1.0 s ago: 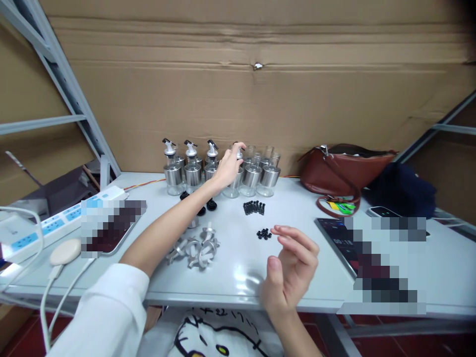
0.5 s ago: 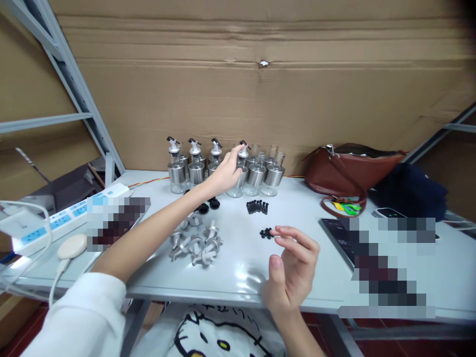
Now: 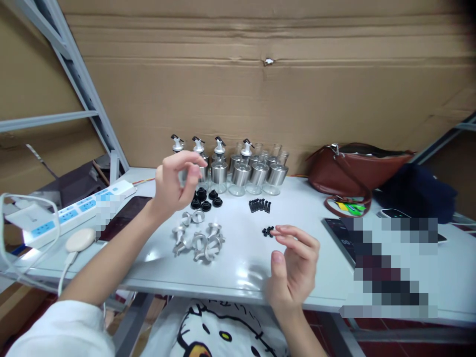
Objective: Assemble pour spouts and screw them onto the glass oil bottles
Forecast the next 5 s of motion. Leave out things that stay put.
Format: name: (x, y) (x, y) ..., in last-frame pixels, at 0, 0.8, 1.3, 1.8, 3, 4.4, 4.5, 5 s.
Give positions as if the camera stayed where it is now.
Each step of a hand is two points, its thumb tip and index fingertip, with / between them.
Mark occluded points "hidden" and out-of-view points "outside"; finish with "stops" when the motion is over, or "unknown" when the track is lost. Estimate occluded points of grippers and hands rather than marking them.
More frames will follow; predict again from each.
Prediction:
silver pour spout body: hidden hidden hidden hidden (220, 200) (248, 233) (250, 234) (241, 221)
left hand: (196, 170)/(197, 158) (181, 179)/(183, 176) (182, 179)/(180, 171) (186, 180)/(187, 176) (220, 201)/(215, 204) (243, 239)/(253, 226) (244, 241)/(255, 233) (244, 240)/(248, 226)
right hand: (275, 251)/(277, 240) (273, 251)/(272, 241) (275, 253)/(272, 246) (272, 254)/(269, 247) (267, 253)/(261, 250) (263, 231)/(260, 230) (260, 231)/(256, 229) (284, 231)/(281, 230)

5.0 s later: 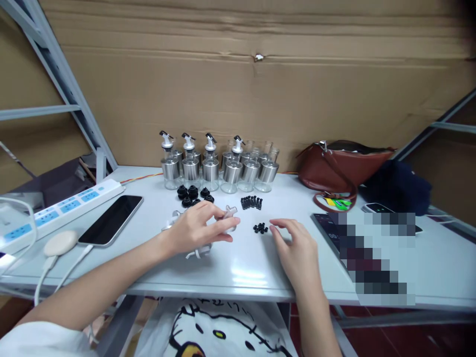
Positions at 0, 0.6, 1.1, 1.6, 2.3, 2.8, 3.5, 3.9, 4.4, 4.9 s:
small black spout plug: hidden (266, 228) (266, 231) (273, 224) (240, 200) (241, 203) (237, 202) hidden hidden hidden
left hand: (233, 236)/(237, 222) (231, 235)/(236, 223) (232, 236)/(240, 223) (233, 237)/(238, 224) (229, 230)/(229, 214) (229, 228)/(231, 213) (229, 233)/(229, 214) (229, 239)/(230, 220) (229, 239)/(231, 221) (224, 231)/(225, 207)
right hand: (273, 226)/(270, 225) (270, 231)/(264, 228) (271, 232)/(265, 231) (274, 225)/(267, 223) (242, 202)/(238, 198) (242, 202)/(241, 200) (240, 191)/(221, 206) (238, 196)/(227, 211) (234, 195)/(225, 213) (231, 190)/(222, 204)

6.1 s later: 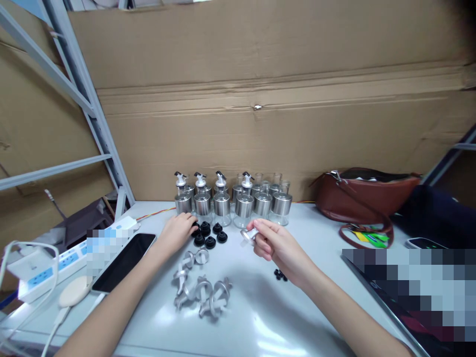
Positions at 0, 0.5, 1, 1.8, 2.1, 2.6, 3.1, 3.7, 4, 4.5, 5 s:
silver pour spout body: (249, 235) (251, 230) (243, 242) (240, 252) (244, 248) (241, 246) (236, 243) (236, 249) (236, 254) (234, 241) (238, 242)
black ribbed stopper: (194, 226) (212, 228) (232, 242) (231, 252) (236, 250) (240, 250) (236, 248) (236, 255) (236, 260) (234, 247) (237, 248)
left hand: (196, 226)/(196, 225) (212, 226)/(217, 222) (231, 250)/(231, 240) (233, 256)/(234, 254) (236, 260)/(240, 246) (235, 252)/(237, 241) (237, 247)/(229, 240) (239, 268)/(226, 250) (233, 271)/(226, 255) (232, 255)/(232, 241) (239, 262)/(243, 241)
right hand: (251, 219)/(248, 232) (253, 217)/(254, 232) (242, 242)/(243, 241) (239, 251)/(248, 254) (244, 241)/(245, 245) (243, 239)/(240, 242) (237, 252)/(236, 240) (242, 265)/(235, 252) (243, 269)/(241, 263) (237, 259)/(235, 244) (239, 252)/(240, 247)

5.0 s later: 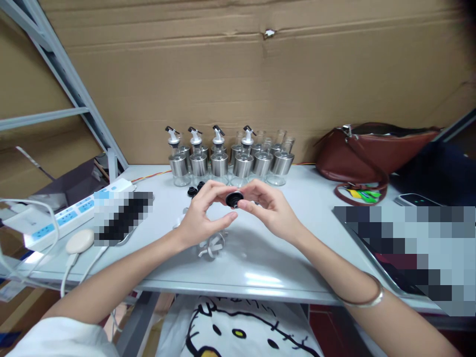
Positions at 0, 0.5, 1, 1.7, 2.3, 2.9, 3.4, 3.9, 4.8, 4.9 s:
silver pour spout body: (235, 194) (234, 200) (232, 195) (234, 194) (239, 198) (243, 204) (243, 204) (240, 206) (243, 212) (242, 211)
black ribbed stopper: (234, 200) (234, 208) (233, 206) (231, 208) (235, 212) (238, 216) (237, 218) (235, 220) (237, 227) (236, 225)
black spout flip lever: hidden hidden hidden (273, 197) (269, 190) (245, 193) (244, 192) (243, 193) (246, 198) (246, 197)
left hand: (236, 212)/(241, 192) (239, 214)/(232, 202) (237, 213)/(239, 196) (234, 213)/(242, 200) (234, 213)/(245, 208) (235, 216)/(246, 212) (238, 220)/(246, 210) (240, 228)/(245, 210) (239, 235)/(246, 218) (239, 233)/(246, 216)
right hand: (236, 203)/(237, 200) (232, 217)/(233, 195) (236, 203)/(247, 205) (278, 191)/(274, 193) (274, 185)/(278, 184) (246, 193)/(244, 192) (244, 193)/(245, 192) (246, 190)/(238, 197) (253, 205)/(238, 213) (253, 202)/(237, 208)

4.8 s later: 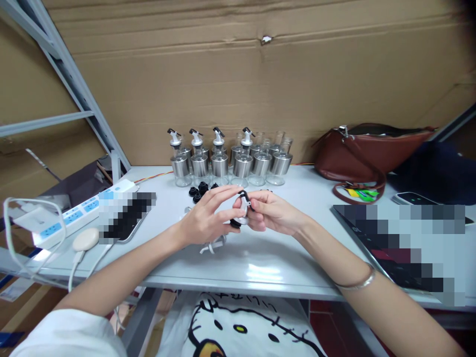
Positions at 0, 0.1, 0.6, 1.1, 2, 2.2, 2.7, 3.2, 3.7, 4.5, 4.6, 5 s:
silver pour spout body: (242, 209) (241, 208) (240, 209) (241, 207) (237, 205) (237, 205) (237, 204) (237, 205) (238, 206) (236, 189) (234, 193) (240, 199)
black ribbed stopper: (236, 223) (235, 221) (235, 222) (236, 221) (229, 211) (229, 211) (228, 210) (228, 211) (229, 212) hidden hidden hidden
black spout flip lever: (245, 195) (245, 194) (245, 195) (247, 195) (244, 191) (245, 192) (244, 192) (245, 194) (244, 194) (235, 192) (231, 195) (228, 202)
left hand: (238, 232)/(245, 215) (239, 230)/(245, 213) (238, 229)/(244, 214) (234, 225)/(251, 213) (237, 217)/(238, 211) (236, 217)/(237, 211) (235, 215)/(238, 211) (235, 216)/(237, 211) (234, 218)/(238, 212) (231, 206)/(227, 184) (233, 208)/(231, 189) (233, 208)/(229, 199)
right hand: (251, 202)/(237, 210) (251, 200)/(236, 206) (250, 204)/(236, 204) (254, 205)/(240, 205) (248, 199)/(240, 202) (247, 202)/(241, 205) (248, 200)/(237, 198) (248, 204)/(239, 206) (244, 207)/(235, 206) (239, 196)/(233, 193) (240, 199)/(227, 184) (236, 208)/(226, 180)

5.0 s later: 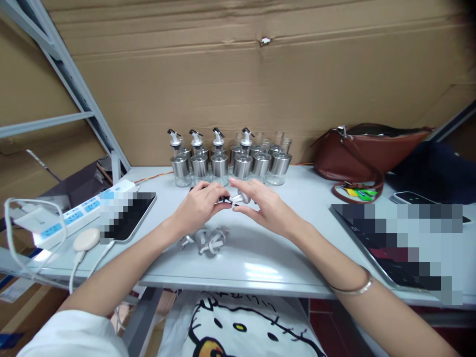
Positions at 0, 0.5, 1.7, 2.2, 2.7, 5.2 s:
silver pour spout body: (240, 198) (245, 203) (242, 205) (244, 209) (247, 212) (274, 128)
black ribbed stopper: hidden (253, 201) (251, 203) (252, 205) (255, 209) (269, 135)
black spout flip lever: (228, 201) (232, 209) (232, 212) (235, 218) (233, 218) (278, 120)
left hand: (233, 207)/(230, 199) (235, 214)/(233, 206) (223, 209)/(226, 210) (227, 216)/(227, 220) (228, 221)/(229, 218) unknown
right hand: (237, 207)/(227, 180) (232, 221)/(236, 199) (232, 220)/(235, 201) (245, 223)/(237, 208) (250, 221)/(241, 210) (273, 122)/(271, 129)

